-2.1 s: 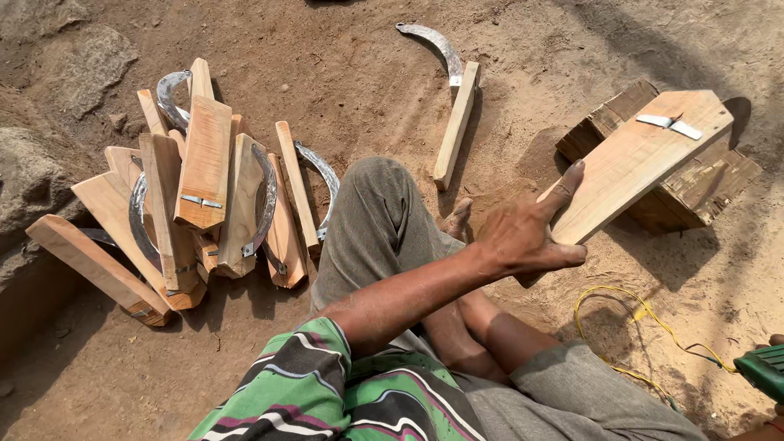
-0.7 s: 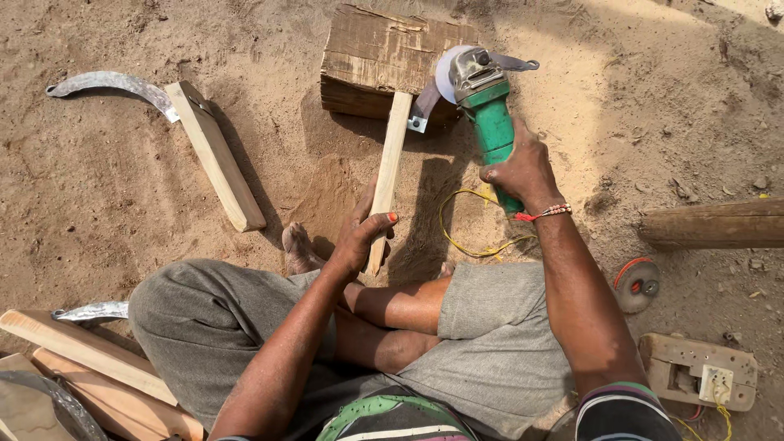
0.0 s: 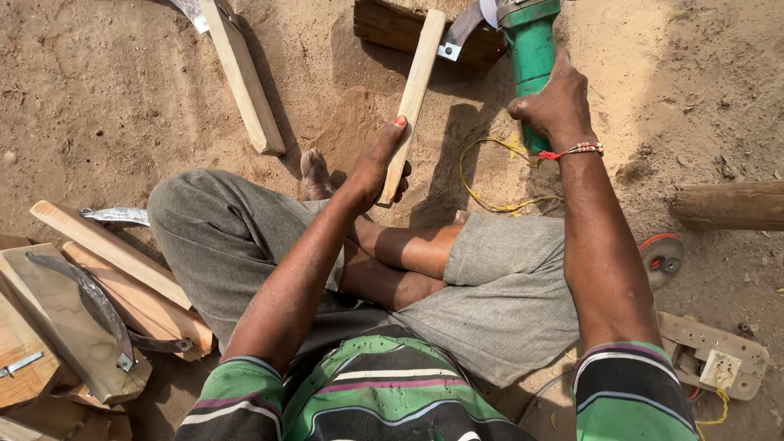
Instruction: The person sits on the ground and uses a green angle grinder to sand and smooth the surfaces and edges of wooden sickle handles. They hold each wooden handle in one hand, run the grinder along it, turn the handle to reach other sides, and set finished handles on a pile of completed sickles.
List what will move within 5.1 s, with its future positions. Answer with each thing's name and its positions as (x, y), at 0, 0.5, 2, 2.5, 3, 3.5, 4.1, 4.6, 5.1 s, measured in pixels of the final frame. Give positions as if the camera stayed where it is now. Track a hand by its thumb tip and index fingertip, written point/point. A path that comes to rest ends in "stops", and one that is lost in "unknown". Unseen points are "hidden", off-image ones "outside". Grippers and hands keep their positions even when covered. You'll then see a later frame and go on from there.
curved sickle blade on wooden handle: (416, 88) (411, 76) (397, 80) (396, 97) (397, 113) (395, 116) (401, 112) (393, 108) (394, 108)
green angle grinder: (530, 39) (513, 35) (493, 40) (502, 62) (518, 38) (553, 49) (492, 85) (500, 74) (479, 79)
left hand: (396, 122)/(403, 146) (394, 99)/(398, 128) (378, 104)/(385, 132) (398, 167)/(389, 156) (392, 193)/(376, 190) (395, 194)/(372, 156) (400, 168)/(382, 108) (396, 164)/(380, 106) (391, 162)/(380, 109)
right hand: (513, 109)/(542, 67) (507, 99)/(534, 54) (488, 107)/(516, 62) (491, 105)/(522, 58) (496, 105)/(534, 62) (520, 113)/(558, 79) (492, 137)/(515, 99) (486, 136)/(513, 105) (484, 135)/(508, 94)

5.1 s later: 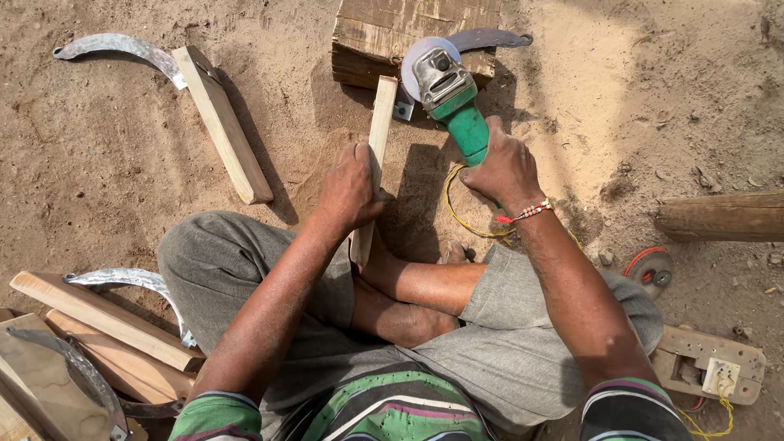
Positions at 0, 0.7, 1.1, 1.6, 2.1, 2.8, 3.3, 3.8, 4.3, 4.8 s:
green angle grinder: (459, 113) (472, 98) (490, 98) (493, 116) (464, 100) (487, 62) (467, 65) (477, 69) (471, 67) (460, 51)
left hand: (380, 198)/(365, 148) (498, 123)/(494, 152) (521, 113)/(522, 121) (525, 129)/(524, 137) (501, 101)/(505, 105) (509, 79)/(515, 100) (498, 70)/(502, 85) (505, 94)/(505, 109) (504, 77)/(501, 98) (495, 56)/(497, 76)
right hand: (469, 165)/(489, 125) (492, 150)/(508, 116) (506, 177)/(521, 92) (508, 180)/(522, 118) (492, 162)/(498, 85) (494, 150)/(524, 100) (481, 141)/(506, 81) (488, 156)/(513, 105) (483, 145)/(510, 96) (481, 128)/(501, 81)

